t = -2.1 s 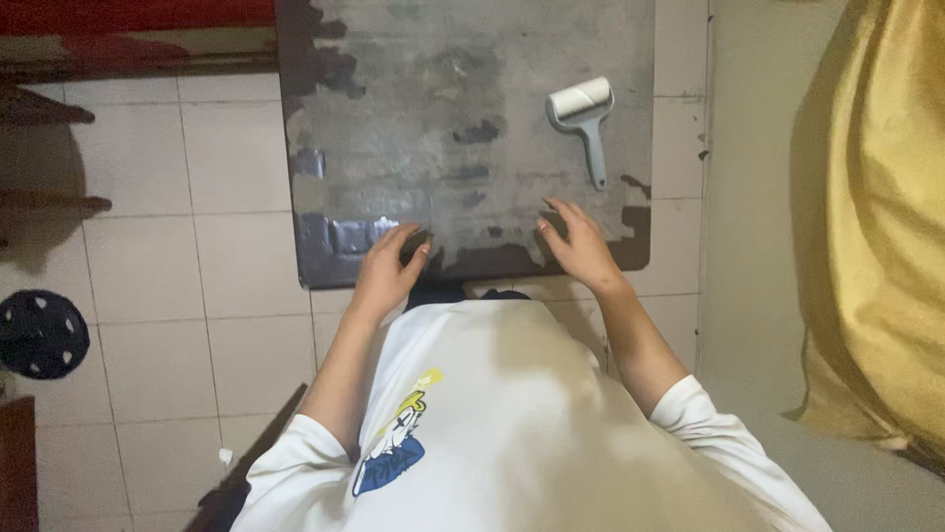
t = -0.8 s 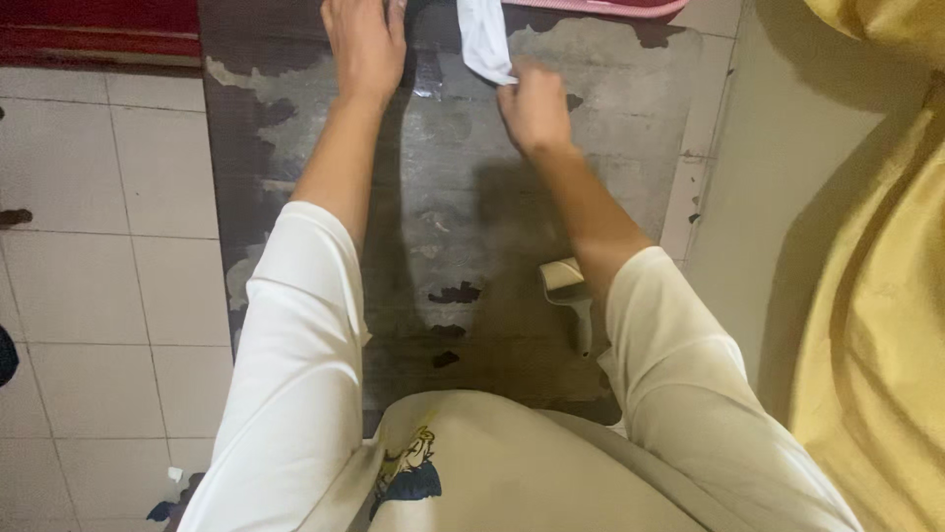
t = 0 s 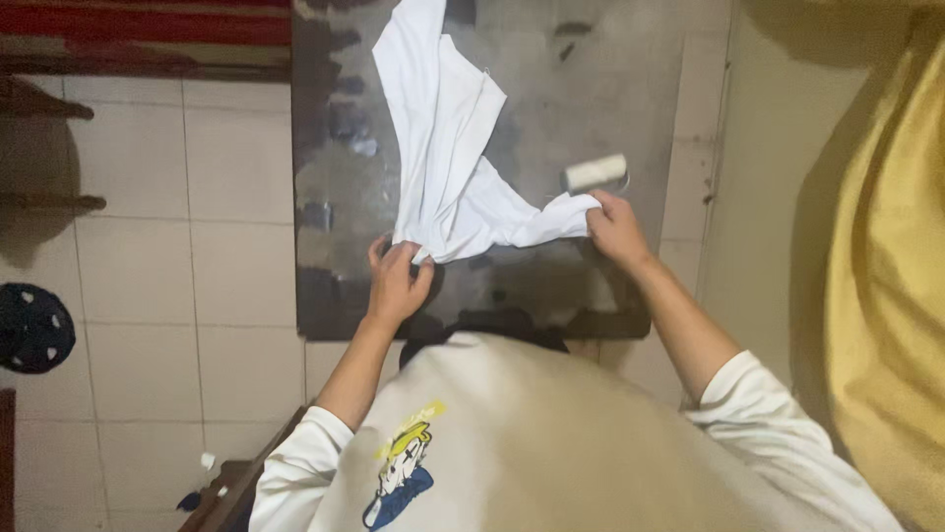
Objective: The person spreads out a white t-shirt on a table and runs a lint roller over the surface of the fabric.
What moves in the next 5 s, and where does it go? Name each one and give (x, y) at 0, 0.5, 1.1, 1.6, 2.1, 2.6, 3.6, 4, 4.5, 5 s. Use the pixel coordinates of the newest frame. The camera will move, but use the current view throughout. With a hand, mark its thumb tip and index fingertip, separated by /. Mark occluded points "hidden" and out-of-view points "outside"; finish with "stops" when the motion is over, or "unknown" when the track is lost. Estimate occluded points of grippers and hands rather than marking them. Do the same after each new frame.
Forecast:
white t-shirt: (450, 155) (467, 207) (466, 225) (481, 246) (487, 248) (515, 253) (524, 253) (527, 253) (515, 261) (527, 262)
lint roller with gray handle: (598, 182) (598, 182) (614, 213) (644, 183) (682, 255) stops
left hand: (427, 259)/(419, 252) (468, 258)/(429, 238) (510, 261)/(509, 243) (508, 271)/(507, 250) (472, 256)/(463, 227) (496, 270)/(489, 263) (412, 265)/(399, 258) (437, 280)/(414, 280) (404, 311)/(404, 304) (425, 305)/(420, 265)
right hand: (591, 211)/(577, 207) (590, 257)/(594, 233) (593, 224)/(613, 212) (609, 180)/(631, 162) (555, 205)/(572, 188) (585, 228)/(613, 178) (607, 245)/(614, 233) (615, 237)/(632, 233) (577, 291)/(609, 258) (617, 277)/(610, 264)

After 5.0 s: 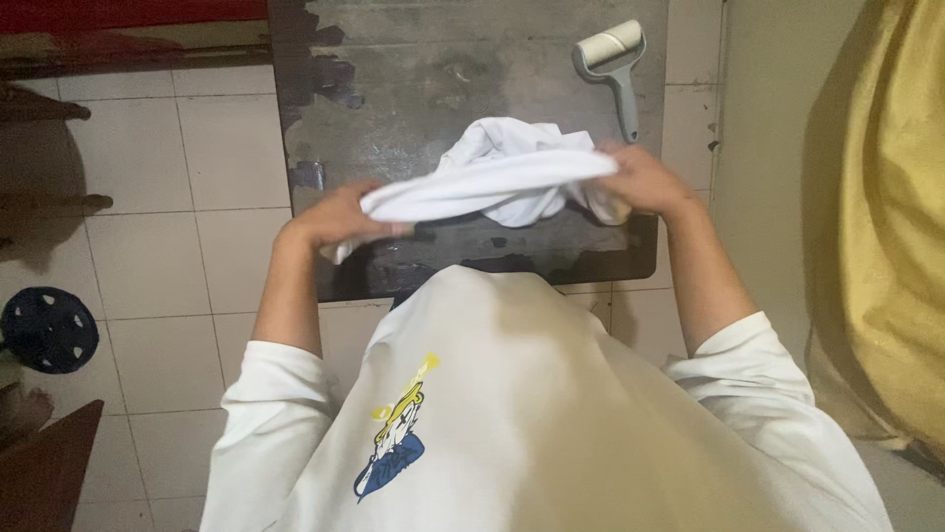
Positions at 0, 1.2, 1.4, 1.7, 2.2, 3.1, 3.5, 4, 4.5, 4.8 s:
white t-shirt: (495, 177) (472, 159) (478, 170) (479, 221) (474, 270) (477, 193) (443, 204) (449, 213) (474, 290) (469, 240)
left hand: (395, 230)/(388, 194) (312, 156)/(340, 143) (372, 226)/(362, 186) (388, 299)/(379, 284) (341, 298)/(345, 297) (297, 164)/(288, 150) (292, 145)/(283, 139) (294, 159)/(289, 157) (344, 260)/(337, 267) (309, 207)/(317, 205)
right hand: (588, 183)/(582, 173) (620, 112)/(616, 108) (626, 128)/(624, 123) (609, 198)/(619, 200) (610, 232)/(626, 248) (664, 155)/(669, 152) (630, 230)/(649, 216) (620, 279)/(643, 265) (608, 316)/(623, 311) (653, 233)/(656, 234)

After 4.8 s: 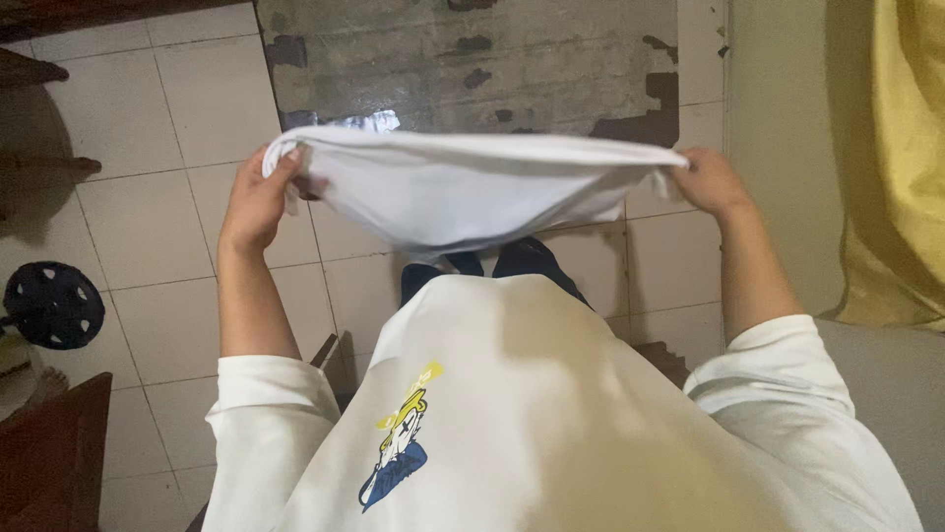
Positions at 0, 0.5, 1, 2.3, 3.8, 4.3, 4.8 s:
white t-shirt: (470, 183) (478, 105) (479, 102) (447, 70) (446, 64) stops
left hand: (298, 153)/(307, 150) (285, 73)/(282, 70) (271, 31)/(272, 25) (423, 66)/(369, 32) (307, 2)/outside (411, 69)/(391, 37) (384, 77)/(352, 40)
right hand: (667, 166)/(670, 169) (704, 67)/(693, 61) (671, 21)/(659, 16) outside outside (456, 2)/outside (408, 41)/(380, 17)

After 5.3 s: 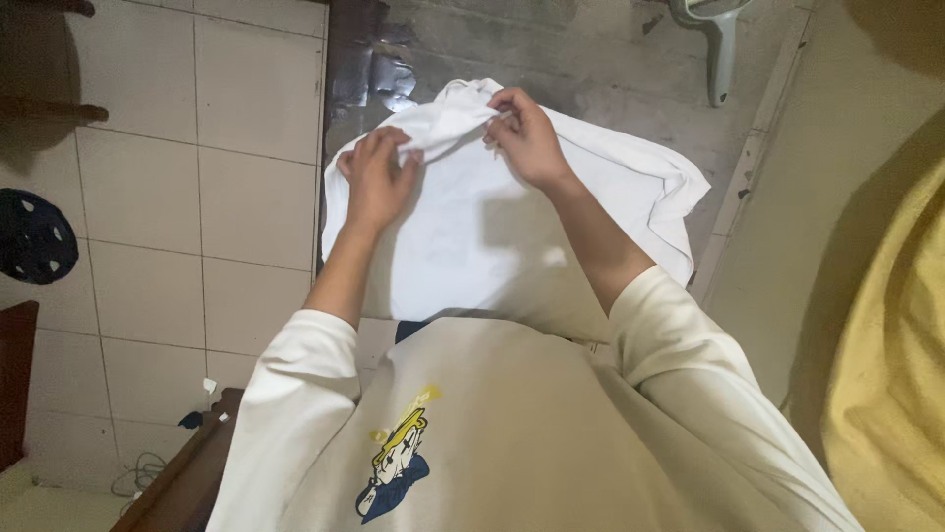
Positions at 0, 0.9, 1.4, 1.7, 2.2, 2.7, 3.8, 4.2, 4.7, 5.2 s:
lint roller with gray handle: (718, 19) (718, 19) (718, 19) (718, 19) (718, 19) (718, 19) (718, 19) (730, 58) (720, 62) (720, 62)
left hand: (418, 159)/(407, 142) (419, 38)/outside (526, 171)/(510, 121) (541, 158)/(518, 106) (548, 155)/(517, 102) (549, 160)/(519, 105) (447, 97)/(404, 56) (465, 52)/(427, 8) (473, 29)/outside (469, 13)/outside
right hand: (489, 124)/(488, 106) (482, 83)/(488, 40) (641, 213)/(692, 181) (666, 210)/(701, 187) (737, 159)/(751, 153) (717, 136)/(722, 138) (694, 133)/(699, 125) (689, 119)/(721, 95) (658, 149)/(678, 138) (665, 136)/(682, 132)

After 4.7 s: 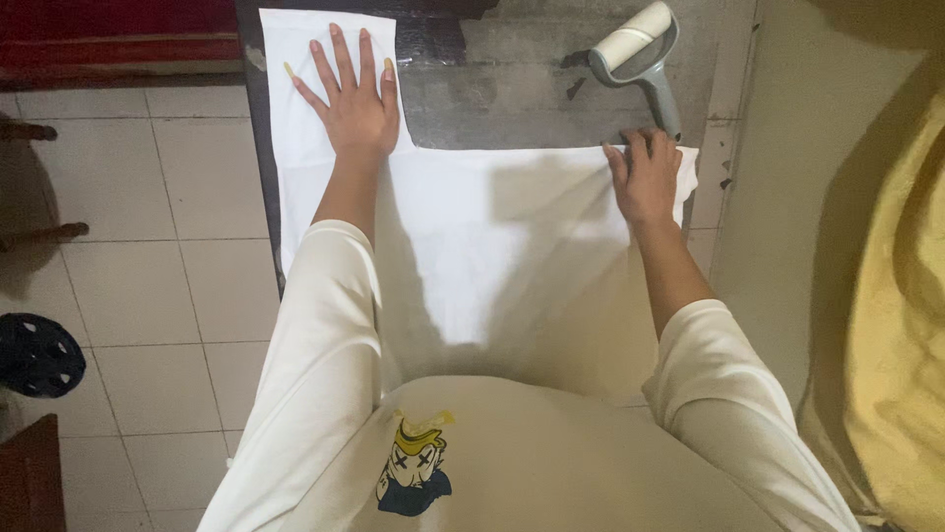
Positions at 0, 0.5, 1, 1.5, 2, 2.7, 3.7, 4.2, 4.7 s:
white t-shirt: (472, 251) (475, 247) (472, 230) (468, 243) (480, 229) (486, 239) (489, 261) (492, 251) (506, 251)
left hand: (388, 71)/(364, 33) (379, 57)/(352, 15) (385, 83)/(359, 44) (383, 136)/(354, 96) (347, 301)/(304, 285) (318, 308)/(314, 323) (315, 322)/(319, 327) (315, 318)/(321, 322) (404, 273)/(384, 245)
right hand: (606, 151)/(625, 135) (611, 136)/(628, 128) (580, 151)/(600, 115) (578, 165)/(599, 128) (602, 270)/(630, 242) (656, 270)/(671, 277) (653, 275)/(668, 274) (652, 282)/(666, 289) (586, 265)/(605, 231)

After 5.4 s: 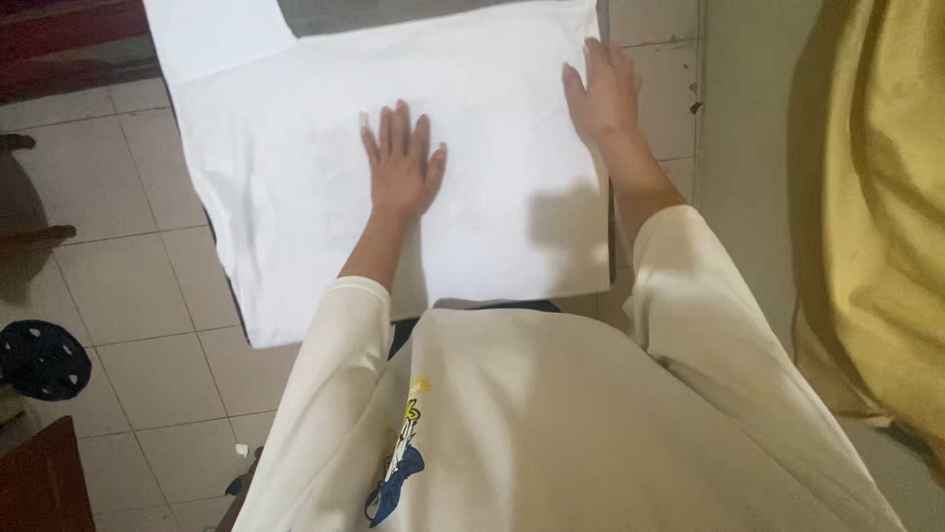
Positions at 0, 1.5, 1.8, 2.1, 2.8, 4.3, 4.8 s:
lint roller with gray handle: hidden (576, 92) (571, 55) (572, 69) (571, 92) (572, 39) (532, 93)
left hand: (441, 150)/(422, 117) (447, 174)/(435, 138) (433, 185)/(420, 148) (432, 185)/(420, 148) (430, 182)/(418, 145) (428, 184)/(416, 145) (408, 190)/(395, 156)
right hand: (568, 71)/(591, 39) (575, 126)/(585, 94) (570, 95)/(580, 60) (570, 105)/(582, 74) (571, 122)/(581, 90) (572, 78)/(583, 39) (536, 127)/(545, 97)

